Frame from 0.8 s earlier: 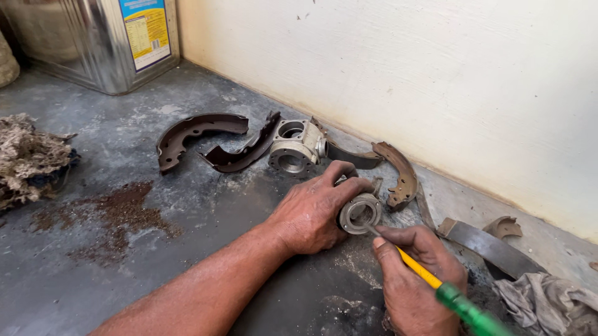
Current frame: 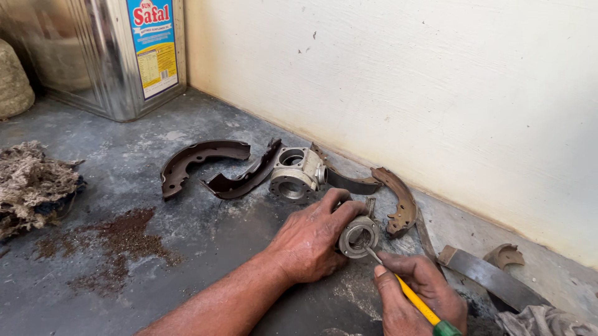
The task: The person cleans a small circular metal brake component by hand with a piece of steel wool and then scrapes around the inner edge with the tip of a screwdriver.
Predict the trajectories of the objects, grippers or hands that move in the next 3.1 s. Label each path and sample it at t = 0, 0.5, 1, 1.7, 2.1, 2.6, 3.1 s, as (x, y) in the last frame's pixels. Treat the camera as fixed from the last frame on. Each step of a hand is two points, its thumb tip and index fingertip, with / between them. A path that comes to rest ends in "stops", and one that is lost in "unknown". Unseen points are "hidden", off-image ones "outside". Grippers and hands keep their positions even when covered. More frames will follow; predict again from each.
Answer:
yellow and green screwdriver: (423, 309) (433, 302) (441, 292) (431, 302) (418, 302) (417, 303) (427, 304)
small circular metal brake component: (359, 237) (359, 239) (360, 225) (360, 236) stops
left hand: (351, 259)/(363, 207) (349, 256)/(371, 211) (351, 245)/(369, 198) (351, 259)/(373, 208) stops
right hand: (378, 267)/(380, 261) (382, 264)/(382, 261) (382, 251)/(383, 248) (380, 266)/(381, 260) (375, 264)/(376, 260) (373, 265)/(375, 262) (382, 266)/(384, 260)

